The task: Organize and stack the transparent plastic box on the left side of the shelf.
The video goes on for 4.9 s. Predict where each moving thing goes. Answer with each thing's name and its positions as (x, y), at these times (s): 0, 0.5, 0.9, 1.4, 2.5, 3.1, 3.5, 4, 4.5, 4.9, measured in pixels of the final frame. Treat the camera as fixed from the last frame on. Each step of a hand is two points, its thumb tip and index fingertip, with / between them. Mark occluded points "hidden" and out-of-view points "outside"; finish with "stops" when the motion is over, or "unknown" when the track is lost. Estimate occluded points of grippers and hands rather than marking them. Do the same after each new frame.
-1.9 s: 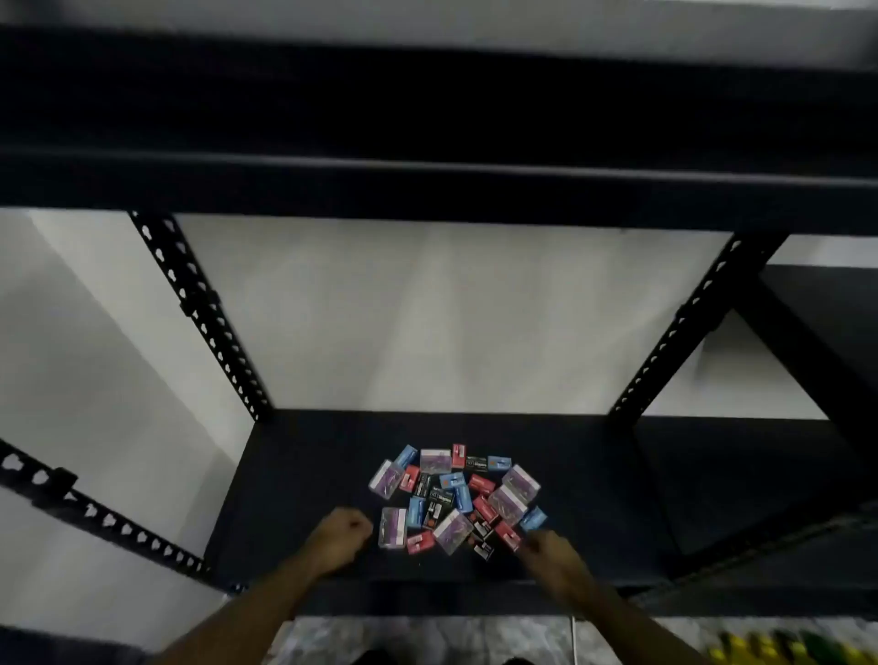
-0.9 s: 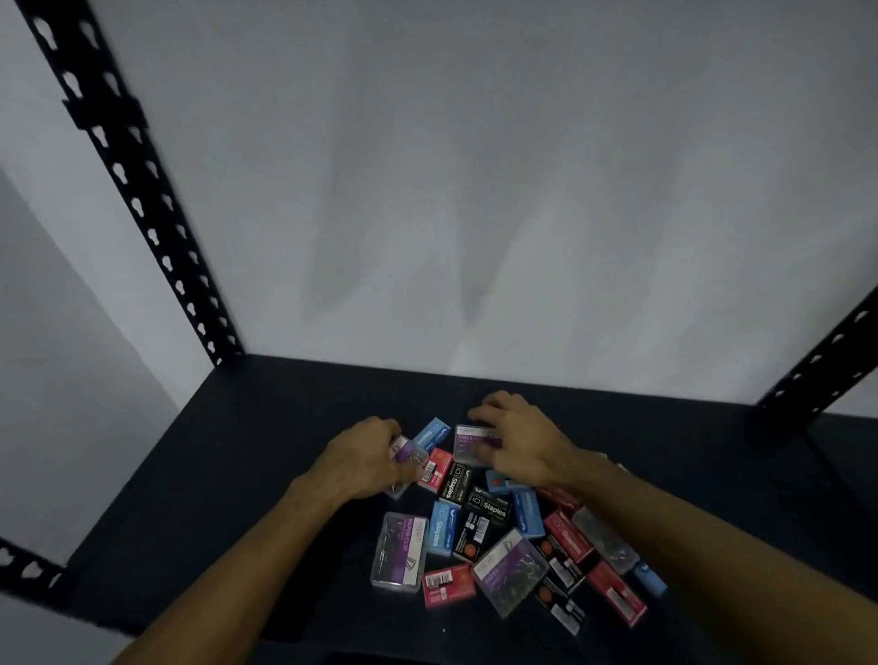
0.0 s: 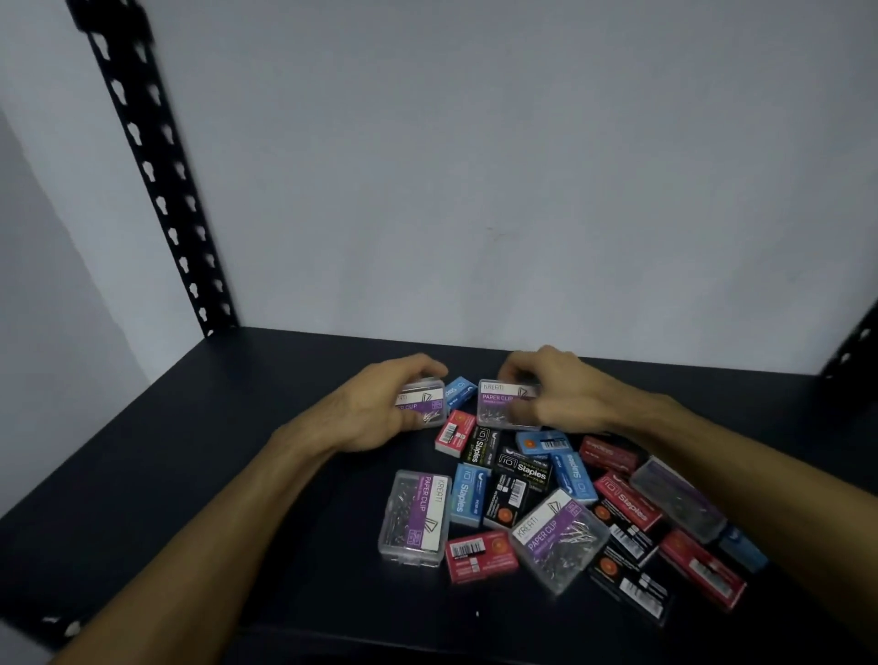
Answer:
clear paper clip box with purple label: (421, 402) (404, 414) (391, 414) (274, 386) (214, 383) (200, 377) (200, 377) (102, 407) outside outside
clear paper clip box with purple label: (506, 404) (507, 409) (499, 408) (382, 381) (290, 371) (282, 366) (276, 367) (5, 467) stops
left hand: (432, 417)/(448, 369) (407, 426)/(426, 386) (395, 425)/(415, 378) (292, 401)/(318, 360) (252, 398)/(271, 353) (251, 387)/(267, 342) (253, 387)/(255, 332) (322, 324)/(328, 299) (445, 457)/(452, 425) (452, 542)/(454, 464)
right hand: (502, 410)/(500, 386) (503, 416)/(498, 384) (503, 414)/(495, 384) (415, 386)/(402, 360) (343, 374)/(328, 349) (340, 370)/(324, 342) (345, 374)/(335, 323) (473, 358)/(462, 347) (523, 490)/(508, 464) (562, 564)/(512, 496)

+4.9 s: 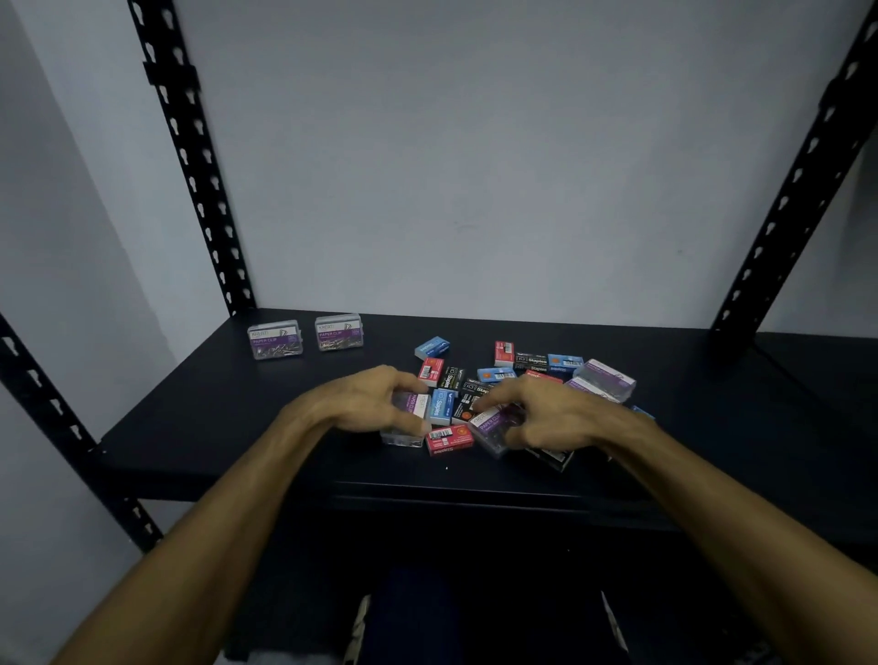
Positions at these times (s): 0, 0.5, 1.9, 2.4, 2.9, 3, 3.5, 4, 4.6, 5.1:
clear paper clip box with purple label: (406, 418) (411, 413) (380, 365) (317, 357) (278, 364) stops
clear paper clip box with purple label: (495, 428) (497, 417) (442, 378) (426, 346) (370, 354) (359, 357) (340, 355) stops
left hand: (430, 427)/(431, 386) (435, 408)/(425, 389) (371, 377)/(378, 348) (309, 364)/(319, 342) (271, 374)/(278, 349) (266, 373)/(273, 347) (265, 371)/(269, 341) (268, 369)/(266, 337) (305, 314)/(303, 291) (510, 340)/(511, 329)
right hand: (502, 436)/(471, 402) (496, 426)/(479, 398) (441, 389)/(432, 361) (423, 354)/(414, 320) (375, 365)/(355, 337) (365, 368)/(344, 342) (344, 360)/(326, 331) (340, 360)/(332, 318) (399, 340)/(396, 321) (559, 344)/(557, 333)

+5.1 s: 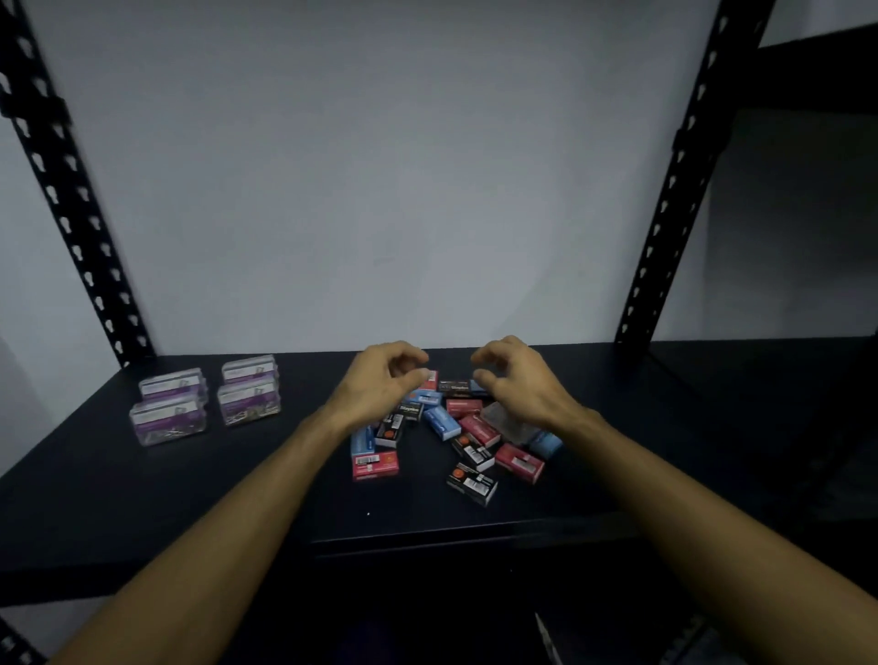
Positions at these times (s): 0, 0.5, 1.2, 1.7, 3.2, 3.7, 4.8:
clear paper clip box with purple label: (508, 422) (519, 420) (512, 422) (504, 413) (193, 430) (139, 460) (152, 453)
clear paper clip box with purple label: (487, 392) (542, 393) (552, 382) (553, 384) (270, 414) (206, 439) (223, 433)
left hand: (427, 372)/(429, 361) (516, 410)/(508, 390) (514, 425)/(508, 405) (509, 426)/(512, 399) (191, 447)/(206, 409) (139, 474)/(155, 434) (145, 479)/(152, 439)
right hand: (475, 372)/(473, 361) (536, 397)/(547, 387) (548, 402)/(554, 372) (554, 403)/(557, 365) (312, 415)/(306, 389) (254, 437)/(248, 410) (256, 437)/(258, 396)

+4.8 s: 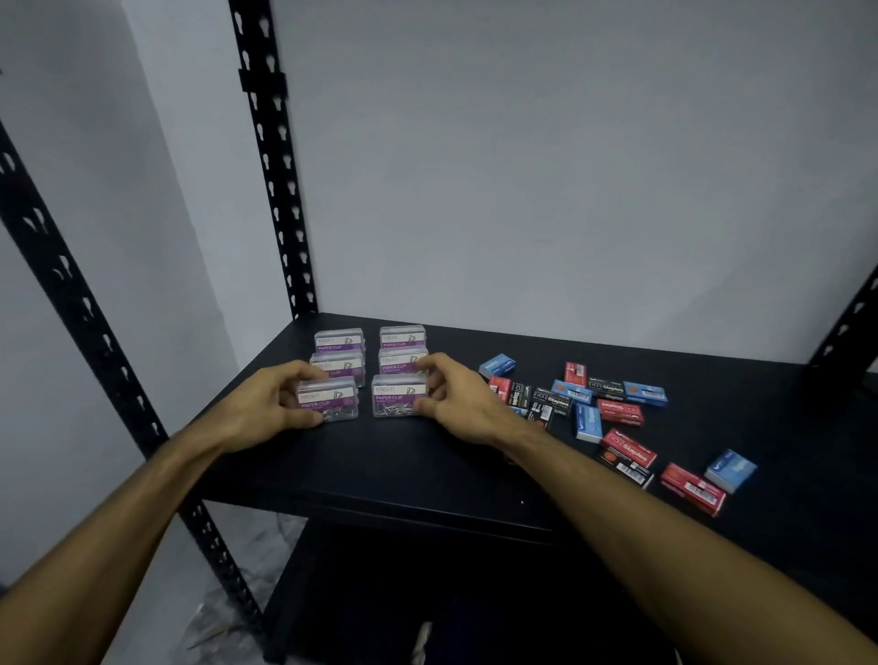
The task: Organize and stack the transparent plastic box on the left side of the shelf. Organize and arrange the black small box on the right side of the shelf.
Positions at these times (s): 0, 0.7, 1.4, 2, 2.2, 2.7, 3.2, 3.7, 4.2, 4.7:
small black staple box: (519, 395) (519, 395) (519, 395) (519, 394) (520, 392) (523, 387) (531, 380) (528, 389) (546, 381) (649, 377)
small black staple box: (551, 400) (551, 400) (551, 400) (553, 399) (553, 399) (560, 399) (567, 401) (574, 399) (594, 387) (724, 392)
left hand: (321, 421)/(327, 386) (354, 319)/(357, 306) (527, 388)/(533, 365) (522, 397)/(522, 371) (522, 402)/(524, 379) (524, 394)/(529, 374) (527, 379)/(543, 357) (521, 396)/(531, 368) (542, 386)/(550, 376) (641, 382)/(650, 370)
right hand: (415, 403)/(417, 364) (520, 351)/(514, 340) (570, 390)/(564, 384) (565, 398)/(555, 389) (565, 400)/(558, 388) (572, 412)/(566, 397) (581, 404)/(569, 394) (590, 402)/(582, 394) (611, 383)/(596, 378) (744, 393)/(727, 388)

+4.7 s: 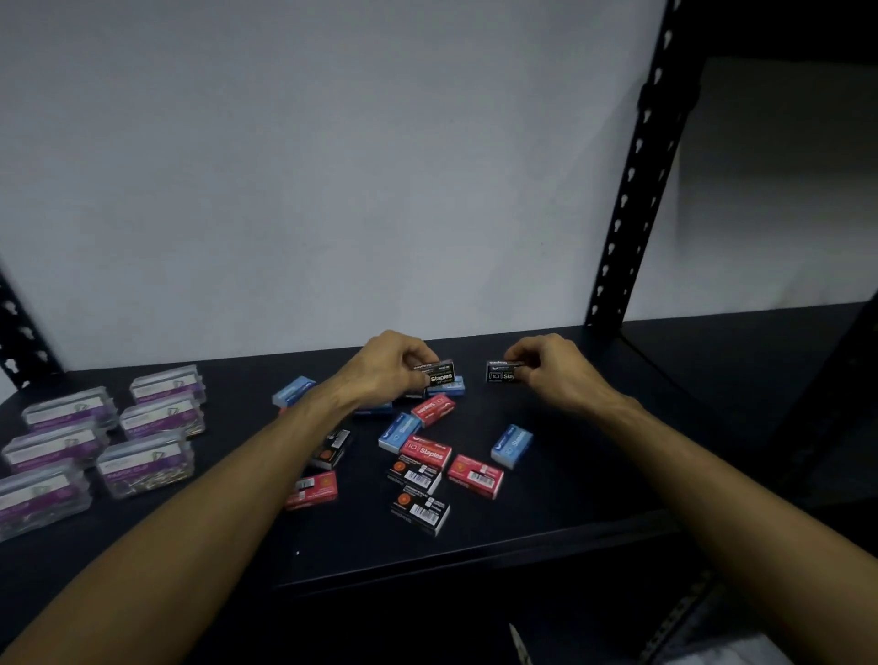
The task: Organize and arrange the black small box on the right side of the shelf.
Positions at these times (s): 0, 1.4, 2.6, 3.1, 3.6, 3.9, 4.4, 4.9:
small black staple box: (435, 372) (523, 371) stops
small black staple box: (503, 370) (561, 367) stops
left hand: (428, 379)/(437, 365) (517, 376)/(524, 366) (342, 357)/(344, 340) (302, 385)/(294, 363) (302, 396)/(299, 379) (306, 401)/(308, 383) (307, 401)/(308, 385) (304, 390)/(321, 371)
right hand: (519, 368)/(506, 366) (580, 364)/(563, 350) (431, 367)/(428, 351) (371, 404)/(368, 387) (365, 415)/(368, 394) (364, 421)/(365, 407) (373, 391)/(364, 394) (379, 402)/(368, 392)

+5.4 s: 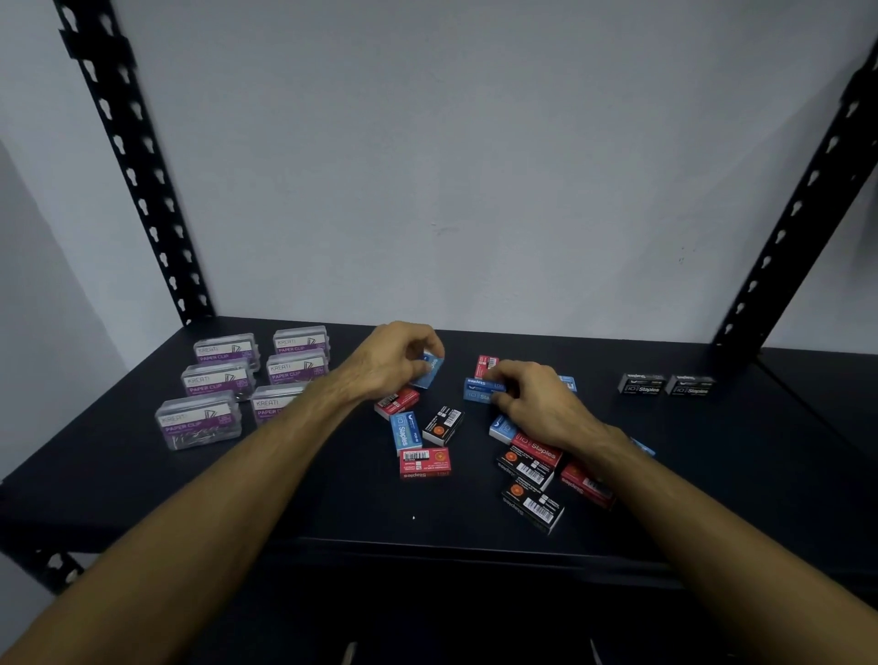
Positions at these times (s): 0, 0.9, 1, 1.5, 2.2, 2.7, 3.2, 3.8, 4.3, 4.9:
small blue staple box: (428, 367) (417, 367) (410, 364) (398, 366) stops
small blue staple box: (483, 391) (469, 373) (461, 366) (435, 368) stops
small blue staple box: (503, 429) (503, 429) (503, 429) (503, 429) (503, 429) (503, 429) (503, 429) (503, 429) (514, 420) (522, 419)
left hand: (429, 363)/(440, 353) (413, 363)/(423, 356) (407, 358)/(416, 350) (390, 360)/(401, 350) (388, 360)/(399, 349) (391, 366)/(401, 347) (403, 362)/(406, 336) (461, 357)/(463, 344) (523, 418)/(501, 408) (525, 426)/(522, 408)
right hand: (494, 390)/(483, 381) (477, 372)/(469, 360) (472, 365)/(462, 353) (445, 365)/(438, 355) (448, 362)/(440, 351) (450, 362)/(441, 345) (480, 349)/(473, 333) (556, 348)/(543, 337) (554, 372)/(548, 363) (560, 386)/(556, 372)

